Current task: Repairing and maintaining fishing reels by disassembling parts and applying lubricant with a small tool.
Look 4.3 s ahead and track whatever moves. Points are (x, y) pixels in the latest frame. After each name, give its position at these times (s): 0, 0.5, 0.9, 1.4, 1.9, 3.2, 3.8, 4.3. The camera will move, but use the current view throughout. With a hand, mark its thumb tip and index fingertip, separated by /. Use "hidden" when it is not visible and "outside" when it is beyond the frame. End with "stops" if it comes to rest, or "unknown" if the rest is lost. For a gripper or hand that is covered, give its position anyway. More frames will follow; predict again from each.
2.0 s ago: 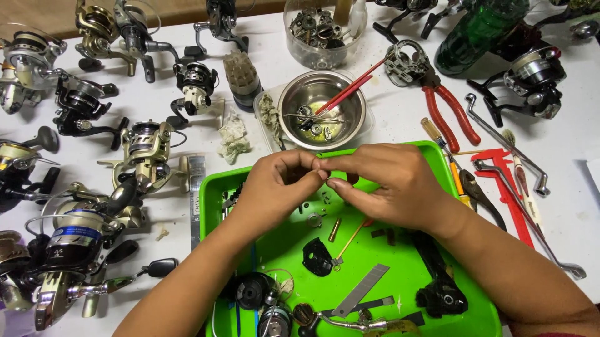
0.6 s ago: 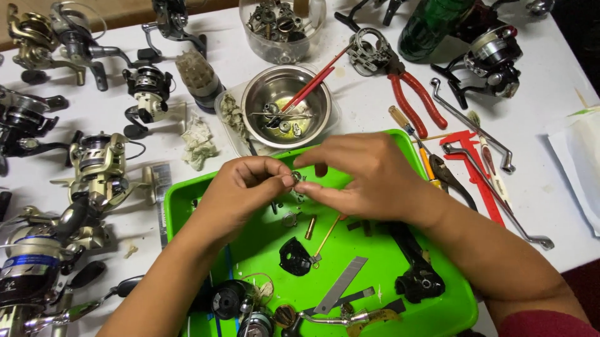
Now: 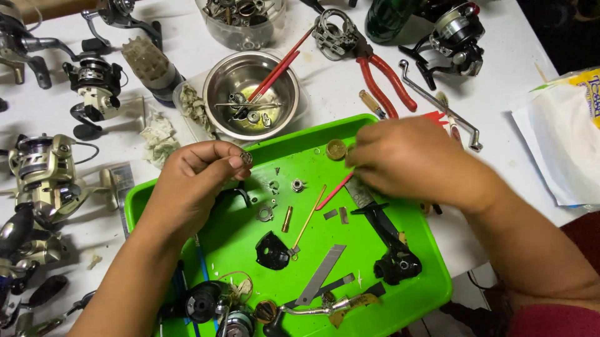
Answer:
small metal ball bearing: (246, 159) (245, 158) (243, 157) (243, 159) (242, 161) (250, 159) (260, 160) (263, 165)
small pink-handled brush: (343, 183) (332, 197) (349, 173) (382, 118) (380, 123) (375, 87) (309, 115) (308, 117)
left hand: (240, 161)/(244, 167) (240, 160)/(244, 165) (238, 159)/(242, 164) (236, 161)/(241, 165) (236, 164)/(240, 166) (245, 162)/(247, 166) (254, 163)/(256, 165) (257, 168)/(259, 170)
right hand: (358, 163)/(349, 167) (341, 190)/(345, 193) (353, 174)/(344, 172) (381, 116)/(381, 112) (380, 127)/(375, 124) (390, 83)/(393, 66) (314, 108)/(320, 99) (312, 106)/(321, 101)

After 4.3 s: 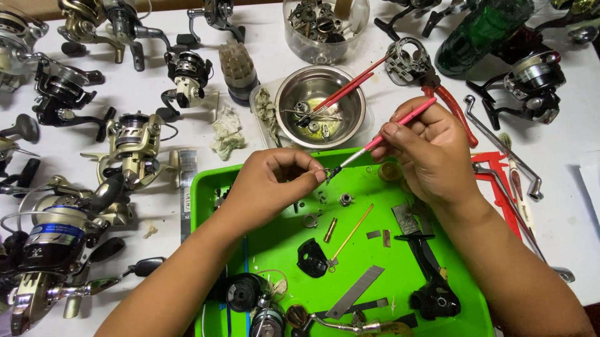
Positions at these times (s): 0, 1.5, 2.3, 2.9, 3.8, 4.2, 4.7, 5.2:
small metal ball bearing: (327, 174) (319, 163) (317, 161) (317, 160) (317, 160) (318, 163) (318, 162) (316, 157)
small pink-handled brush: (382, 137) (389, 144) (388, 148) (394, 145) (391, 149) (391, 146) (389, 147) (415, 139)
left hand: (321, 176)/(322, 178) (308, 165)/(314, 168) (308, 163)/(311, 168) (311, 161)/(306, 169) (309, 161)/(309, 166) (313, 163)/(308, 170) (308, 162)/(311, 167) (310, 156)/(305, 164)
right hand: (387, 127)/(396, 124) (391, 143)/(398, 138) (391, 148)/(398, 140) (396, 145)/(405, 139) (388, 147)/(396, 143) (390, 143)/(398, 138) (386, 146)/(392, 140) (406, 146)/(395, 135)

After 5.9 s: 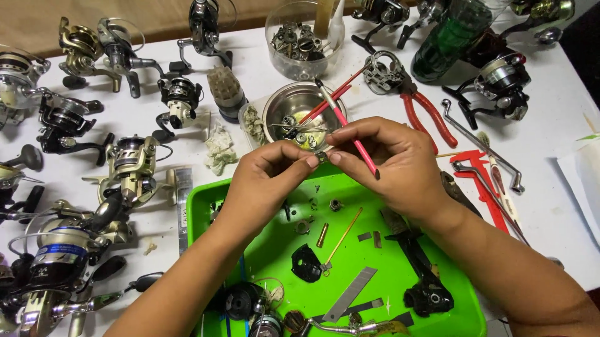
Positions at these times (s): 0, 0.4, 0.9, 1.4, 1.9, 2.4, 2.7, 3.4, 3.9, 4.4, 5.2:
small metal ball bearing: (321, 157) (324, 167) (320, 178) (298, 155) (298, 154) (298, 154) (298, 153) (301, 157) stops
small pink-handled brush: (347, 128) (341, 131) (327, 137) (373, 131) (370, 151) (361, 170) (362, 171) (363, 170) (364, 176) stops
left hand: (315, 159)/(313, 166) (319, 170)/(316, 177) (314, 180)/(314, 183) (289, 156)/(290, 163) (293, 158)/(296, 159) (293, 158)/(296, 160) (292, 159)/(295, 159) (293, 161)/(294, 166) (294, 161)/(293, 166) (295, 163)/(295, 169) (298, 163)/(294, 171)
right hand: (330, 157)/(335, 141) (327, 164)/(330, 142) (323, 168)/(313, 146) (375, 143)/(368, 115) (373, 159)/(364, 146) (360, 180)/(355, 168) (361, 178)/(356, 169) (361, 178)/(358, 165) (359, 183)/(356, 174) (366, 180)/(363, 173) (365, 181)/(361, 176)

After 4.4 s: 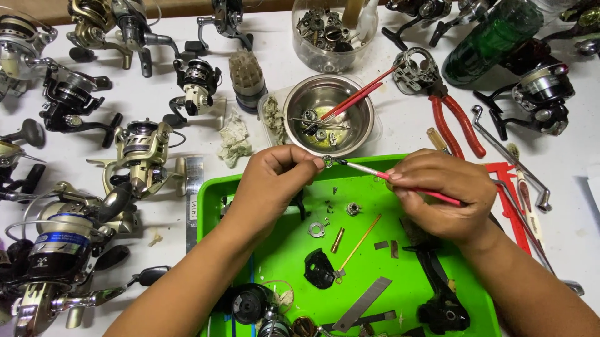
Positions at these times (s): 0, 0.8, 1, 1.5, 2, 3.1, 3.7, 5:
small metal ball bearing: (327, 162) (329, 163) (330, 164) (329, 164) (329, 163) (330, 164) (328, 160) (341, 166)
small pink-handled brush: (399, 183) (400, 186) (398, 186) (396, 190) (398, 187) (394, 191) (419, 170) (365, 148)
left hand: (318, 164)/(318, 171) (322, 164)/(317, 172) (323, 164)/(318, 174) (322, 165)/(320, 172) (322, 168)/(319, 173) (321, 170)/(320, 174) (323, 162)/(319, 168) (331, 166)/(331, 165)
right hand: (397, 190)/(395, 182) (396, 191)/(393, 186) (393, 191)/(389, 184) (393, 194)/(387, 190) (396, 194)/(392, 186) (390, 195)/(385, 192) (412, 180)/(404, 175) (350, 163)/(356, 159)

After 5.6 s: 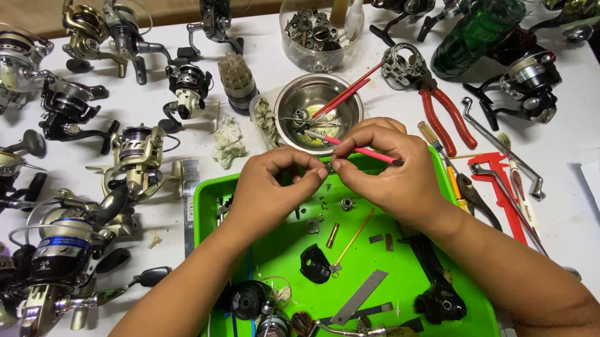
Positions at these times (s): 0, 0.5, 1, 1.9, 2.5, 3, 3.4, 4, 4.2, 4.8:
small metal ball bearing: (329, 168) (307, 148) (303, 145) (310, 149) (310, 150) (307, 147) (317, 156) (322, 163) stops
small pink-handled brush: (349, 146) (380, 124) (362, 157) (367, 161) (368, 160) (409, 133) (428, 138) (407, 168) stops
left hand: (322, 172)/(321, 174) (301, 150)/(302, 157) (297, 146)/(299, 155) (299, 153)/(305, 156) (300, 153)/(305, 158) (300, 151)/(303, 157) (308, 161)/(312, 163) (315, 165)/(315, 169) stops
right hand: (336, 161)/(339, 156) (376, 140)/(366, 123) (372, 176)/(357, 164) (372, 161)/(362, 155) (373, 160)/(360, 157) (417, 160)/(413, 138) (427, 143)/(424, 133) (388, 178)/(403, 169) (386, 177)/(399, 168) (383, 173)/(397, 164)

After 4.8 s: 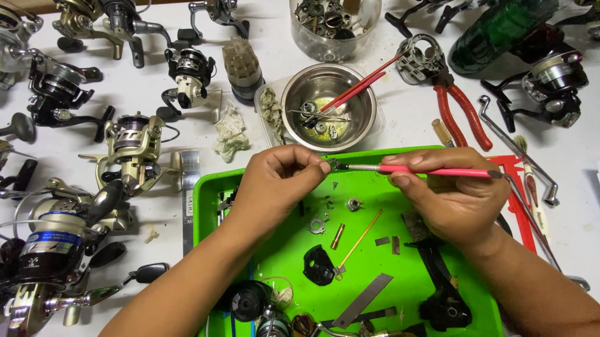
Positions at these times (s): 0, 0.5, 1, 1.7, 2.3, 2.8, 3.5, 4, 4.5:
small pink-handled brush: (420, 170) (421, 170) (423, 174) (421, 178) (416, 189) (424, 185) (423, 197) (418, 196) (416, 200)
right hand: (397, 177)/(414, 169) (398, 176)/(417, 166) (399, 181)/(415, 170) (395, 182)/(414, 175) (386, 192)/(405, 183) (395, 185)/(415, 179) (394, 194)/(410, 194) (389, 193)/(407, 192) (387, 195)/(405, 195)

